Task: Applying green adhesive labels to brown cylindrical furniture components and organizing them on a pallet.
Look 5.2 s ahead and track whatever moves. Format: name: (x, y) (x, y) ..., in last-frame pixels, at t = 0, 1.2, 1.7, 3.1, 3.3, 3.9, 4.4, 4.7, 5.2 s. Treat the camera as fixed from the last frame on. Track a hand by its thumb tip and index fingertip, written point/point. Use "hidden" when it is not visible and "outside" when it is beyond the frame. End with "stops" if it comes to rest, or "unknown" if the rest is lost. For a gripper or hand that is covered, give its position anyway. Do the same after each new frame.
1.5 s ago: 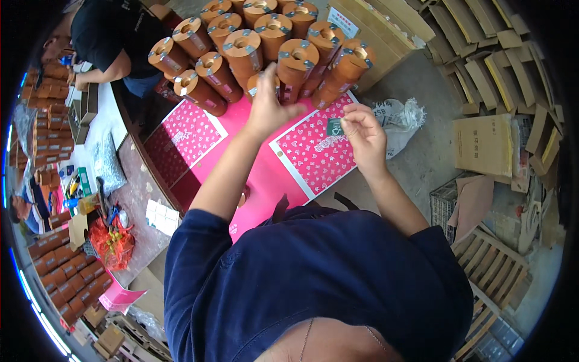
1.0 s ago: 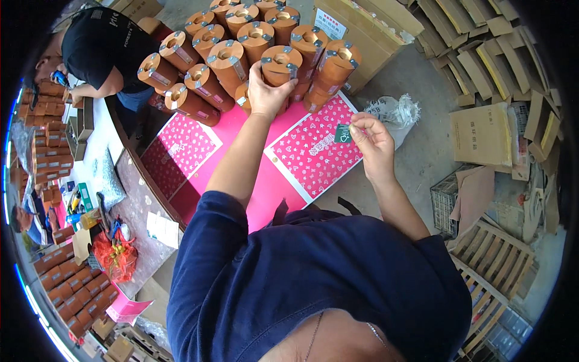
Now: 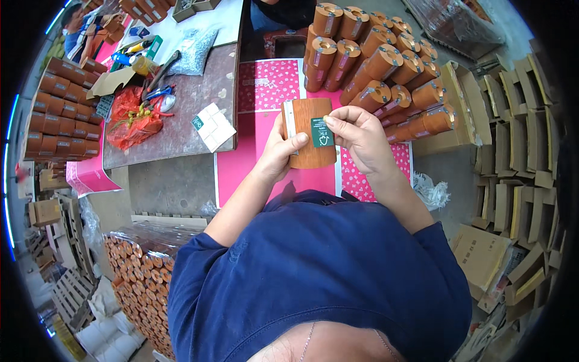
brown wooden cylinder: (309, 133) (299, 130) (300, 130) (312, 155) (304, 160) (306, 166) stops
green adhesive label: (197, 122) (197, 122) (197, 122) (197, 122) (197, 122) (197, 122) (197, 122) (206, 119) (227, 113)
white label backing sheet: (214, 127) (214, 127) (214, 127) (214, 127) (214, 127) (214, 127) (214, 127) (216, 124) (239, 129)
left hand: (308, 134)/(299, 108) (307, 137)/(292, 102) (312, 139)/(292, 104) (205, 149)/(202, 148) (196, 149)/(193, 149) (217, 135)/(194, 143) (214, 125)/(194, 131) (217, 121)/(196, 115) (245, 130)/(242, 117)
right hand: (331, 119)/(330, 117) (320, 114)/(320, 114) (315, 118)/(321, 113) (308, 166)/(320, 145) (304, 173)/(310, 150) (395, 73)/(404, 68) (333, 107)/(335, 97) (317, 125)/(316, 114) (291, 129)/(292, 113)

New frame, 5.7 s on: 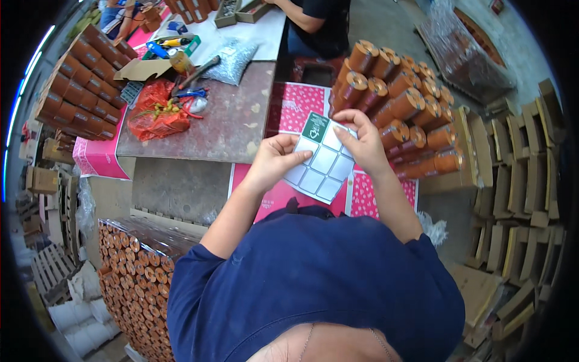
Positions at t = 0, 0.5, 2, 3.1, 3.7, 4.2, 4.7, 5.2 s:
brown wooden cylinder: (407, 103) (407, 103) (407, 103) (407, 103) (398, 111) (369, 155) (352, 155) (350, 158)
green adhesive label: (315, 127) (321, 130) (344, 143) (435, 181) (442, 183) (384, 155) (364, 155) (360, 157)
white label backing sheet: (321, 158) (325, 168) (245, 132) stops
left hand: (309, 154)/(311, 146) (316, 150)/(320, 144) (230, 129)/(222, 131) (401, 130)/(396, 99) (394, 107)/(394, 100) (361, 141)/(364, 138) (355, 161)/(343, 133) (357, 164)/(342, 134)
right hand: (336, 133)/(337, 120) (331, 147)/(332, 137) (356, 148)/(356, 145) (433, 187)/(433, 187) (440, 188)/(440, 188) (393, 150)/(391, 148) (370, 149)/(368, 147) (368, 152)/(368, 151)

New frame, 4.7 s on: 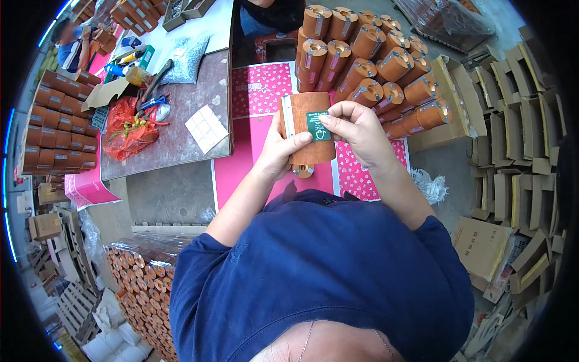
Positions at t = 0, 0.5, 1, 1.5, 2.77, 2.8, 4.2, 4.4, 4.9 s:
brown wooden cylinder: (308, 129) (306, 132) (308, 132) (303, 145) (280, 186) (281, 186) (285, 182) stops
green adhesive label: (319, 126) (318, 129) (318, 128) (308, 147) hidden hidden hidden hidden hidden
white label backing sheet: (206, 129) (206, 129) (206, 129) (206, 129) (209, 130) (210, 130) (435, 170) (448, 145) hidden
left hand: (309, 135)/(297, 106) (312, 138)/(295, 107) (315, 142)/(300, 105) (290, 127)/(296, 113) (206, 138)/(185, 136) (207, 137)/(185, 134) (311, 154)/(308, 149) (290, 175)/(284, 171) (266, 183)/(255, 180)
right hand: (324, 118)/(324, 116) (322, 122)/(324, 120) (316, 128)/(338, 109) (301, 163)/(320, 96) (283, 191)/(275, 179) (285, 189)/(276, 177) (439, 166)/(435, 162) (458, 143)/(453, 142) (476, 119)/(473, 115)

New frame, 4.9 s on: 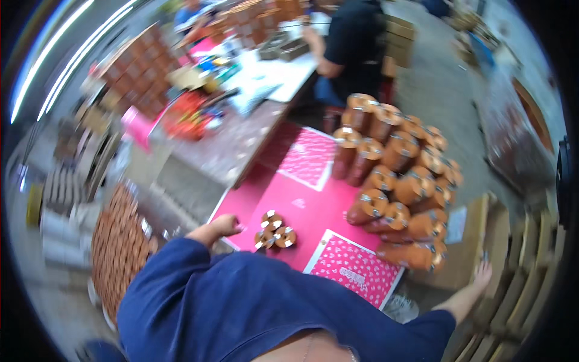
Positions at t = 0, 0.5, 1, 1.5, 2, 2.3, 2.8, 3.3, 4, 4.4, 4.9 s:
sheet of green labels: hidden (185, 88) (185, 88) (185, 88) (186, 89) (181, 86) (156, 75) (209, 148) (262, 210) (243, 193) (249, 195)
left hand: (249, 224)/(246, 216) (223, 208)/(219, 201) (167, 113)/(168, 114) (184, 98)/(182, 97) (186, 97)/(186, 96) (183, 94)/(185, 93) (152, 85)/(152, 83) (197, 173)/(197, 168) (258, 230)/(261, 221) (242, 220)/(249, 215) (246, 222)/(253, 217)
right hand: (494, 281)/(493, 276) (511, 270)/(509, 267) (403, 146)/(405, 140) (265, 121)/(271, 122) (253, 117)/(257, 119) (251, 124)/(256, 123) (245, 131)/(251, 132) (235, 149)/(231, 146) (278, 229)/(285, 219) (261, 215)/(266, 209) (265, 220)/(272, 215)

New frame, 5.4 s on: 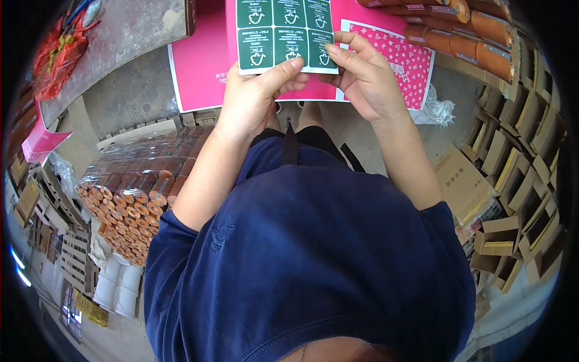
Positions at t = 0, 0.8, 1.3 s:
sheet of green labels: (285, 20) (267, 26) (258, 19)
left hand: (294, 62)/(297, 52) (287, 59)/(287, 48) (283, 74)/(287, 62)
right hand: (337, 45)/(326, 38) (324, 41)/(318, 31) (332, 43)/(326, 33)

